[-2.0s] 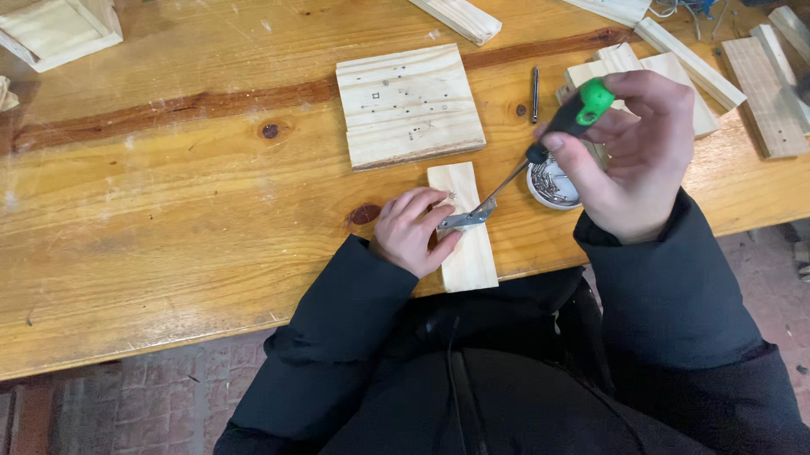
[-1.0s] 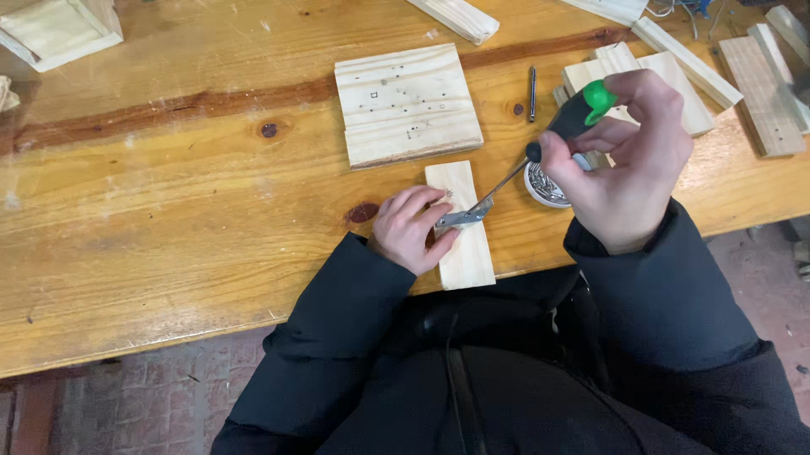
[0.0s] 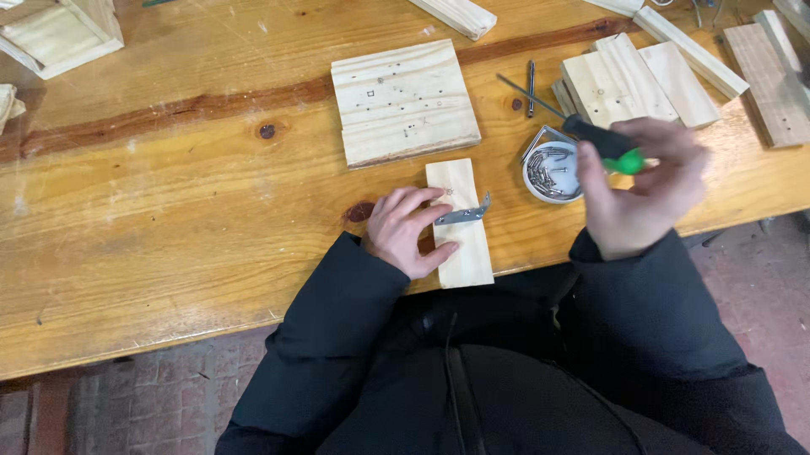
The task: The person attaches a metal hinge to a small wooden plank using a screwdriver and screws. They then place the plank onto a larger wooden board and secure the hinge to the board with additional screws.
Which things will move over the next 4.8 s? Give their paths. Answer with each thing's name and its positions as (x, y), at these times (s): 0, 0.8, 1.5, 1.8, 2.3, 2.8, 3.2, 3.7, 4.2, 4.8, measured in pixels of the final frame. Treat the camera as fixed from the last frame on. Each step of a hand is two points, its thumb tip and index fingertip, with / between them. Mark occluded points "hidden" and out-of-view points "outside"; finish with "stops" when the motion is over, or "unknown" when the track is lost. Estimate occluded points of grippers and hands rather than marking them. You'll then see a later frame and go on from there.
green and black screwdriver: (573, 126) (494, 159) stops
small metal screw: hidden hidden hidden (540, 164) (480, 203) (442, 213) (442, 214) hidden hidden hidden
right hand: (585, 140)/(643, 136) (519, 193)/(536, 196) (546, 169)/(544, 156) (549, 170)/(544, 162) (481, 197)/(481, 201) (443, 203)/(451, 212) (446, 204)/(449, 215) (438, 217)/(456, 202) (442, 216)/(451, 212) (441, 217)/(453, 212)

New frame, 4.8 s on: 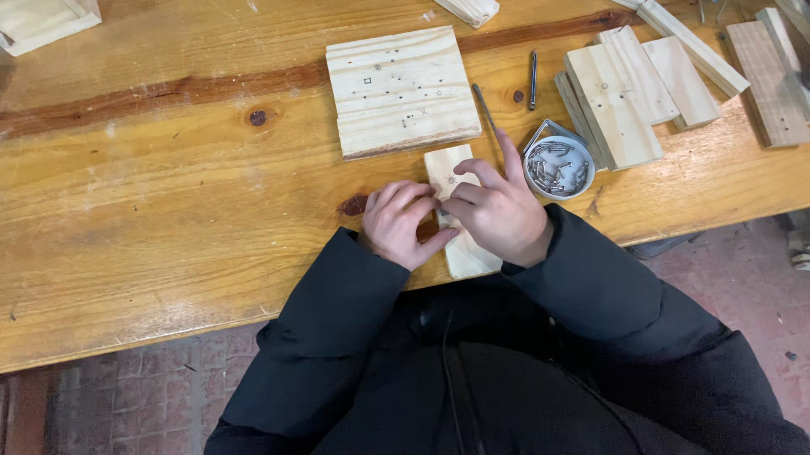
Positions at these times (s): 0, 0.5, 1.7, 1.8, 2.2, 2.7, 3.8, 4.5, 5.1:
green and black screwdriver: (492, 129) (492, 129) (492, 129) (515, 163) (611, 154) (552, 173) (535, 147) (522, 145) (521, 143)
right hand: (441, 211)/(453, 207) (438, 207)/(455, 200) (519, 207)/(537, 186) (524, 205)/(539, 183) (620, 159)/(647, 138) (599, 162)/(665, 109) (547, 131)/(612, 71) (537, 121)/(606, 73) (541, 137)/(594, 82)

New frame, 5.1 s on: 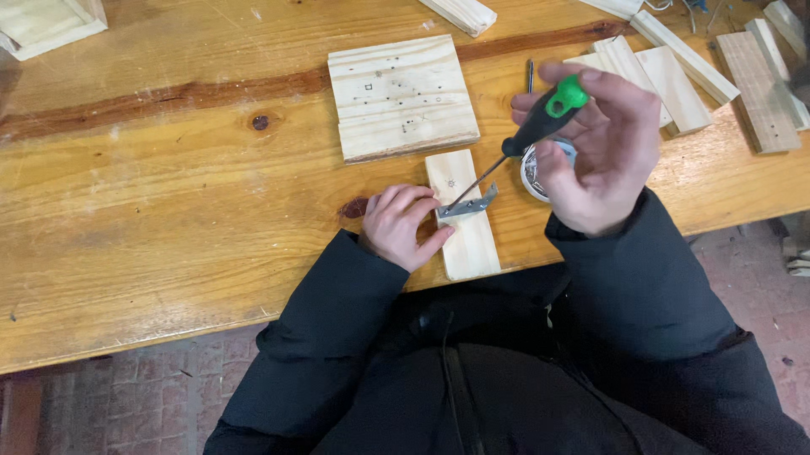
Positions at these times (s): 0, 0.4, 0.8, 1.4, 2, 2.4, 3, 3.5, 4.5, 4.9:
right hand: (535, 140)/(585, 87) (520, 134)/(587, 83) (519, 130)/(587, 79) (521, 138)/(592, 83) (534, 135)/(604, 84) (524, 135)/(602, 91) (532, 133)/(616, 94) (526, 139)/(608, 91) (528, 125)/(597, 81) (535, 141)/(582, 84)

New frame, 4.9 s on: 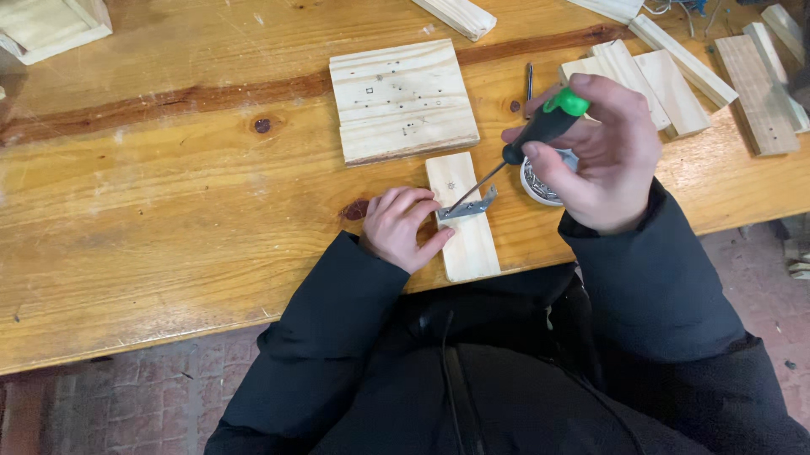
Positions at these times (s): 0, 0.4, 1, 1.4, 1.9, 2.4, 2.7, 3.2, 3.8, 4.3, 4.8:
green and black screwdriver: (515, 152) (512, 158) (510, 167) (604, 134) (535, 146) (503, 167) stops
small wooden plank with metal hinge: (462, 216) (461, 216) (462, 218) (462, 217) (460, 218) (461, 218) (455, 218) (451, 215) (440, 223) (466, 188) (476, 178)
large square wooden board: (404, 101) (404, 101) (404, 101) (404, 101) (404, 101) (404, 101) (404, 101) (404, 101) (404, 101) (402, 102) (401, 123)
left hand: (453, 232)/(439, 206) (453, 231)/(439, 208) (453, 232)/(440, 208) (453, 233)/(438, 209) (453, 227)/(445, 204) (447, 216)/(448, 213) (446, 215)/(443, 215) (448, 208)/(438, 208) (448, 194)/(439, 199) (414, 155)/(398, 111) (412, 193)/(396, 137)
right hand: (533, 143)/(579, 88) (519, 148)/(580, 90) (520, 152)/(569, 110) (637, 136)/(717, 105) (528, 163)/(577, 163) (503, 201)/(526, 192) (502, 205)/(523, 193) (503, 169)/(529, 162) (450, 210)/(452, 175) (480, 186)/(494, 149) (490, 181)/(508, 148)

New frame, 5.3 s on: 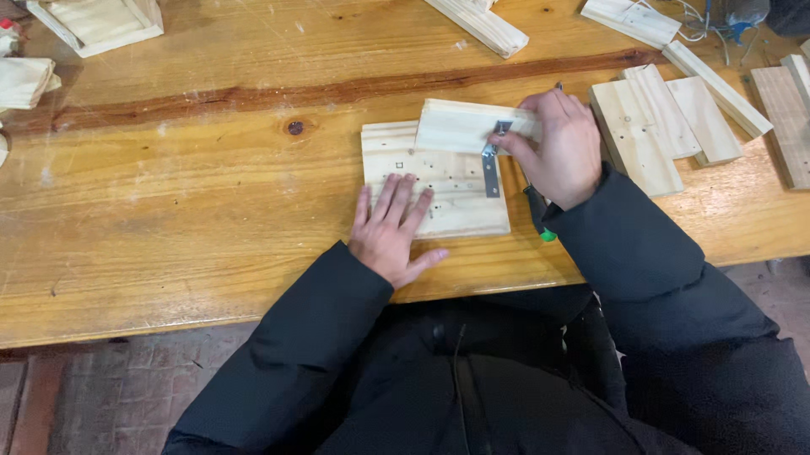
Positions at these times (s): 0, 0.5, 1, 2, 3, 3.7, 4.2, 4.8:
small wooden plank with metal hinge: (478, 128) (432, 136) (430, 147) (438, 148) stops
large square wooden board: (433, 179) (441, 213) (447, 216) (452, 214) stops
left hand: (447, 255)/(428, 190) (456, 290)/(437, 226) (444, 217)/(434, 204) (450, 218)/(448, 197) (450, 223)/(449, 200) (454, 228)/(445, 201) stops
right hand: (497, 139)/(523, 113) (449, 138)/(465, 118) (447, 148)/(459, 128) (452, 153)/(457, 127) (450, 151)/(455, 127) (513, 164)/(521, 134) (570, 199)/(573, 193) (573, 203)/(572, 196)

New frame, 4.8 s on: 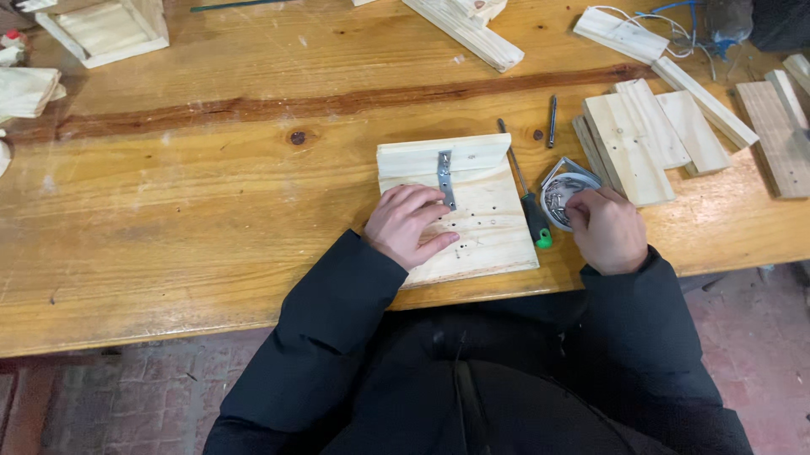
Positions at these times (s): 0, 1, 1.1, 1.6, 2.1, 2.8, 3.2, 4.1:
small metal screw: hidden hidden (593, 201) (447, 213) (445, 204) (461, 200) (453, 203) (452, 201)
left hand: (455, 237)/(445, 213) (459, 236)/(449, 213) (459, 236)/(448, 213) (462, 228)/(457, 210) (442, 206)/(443, 206) (448, 223)/(442, 208) (454, 237)/(450, 213) (453, 235)/(451, 212)
right hand: (573, 212)/(572, 206) (578, 203)/(577, 199) (579, 196)/(580, 194) (463, 211)/(457, 216) (453, 202)/(448, 210) (467, 196)/(459, 192) (461, 199)/(453, 196) (464, 199)/(456, 202)

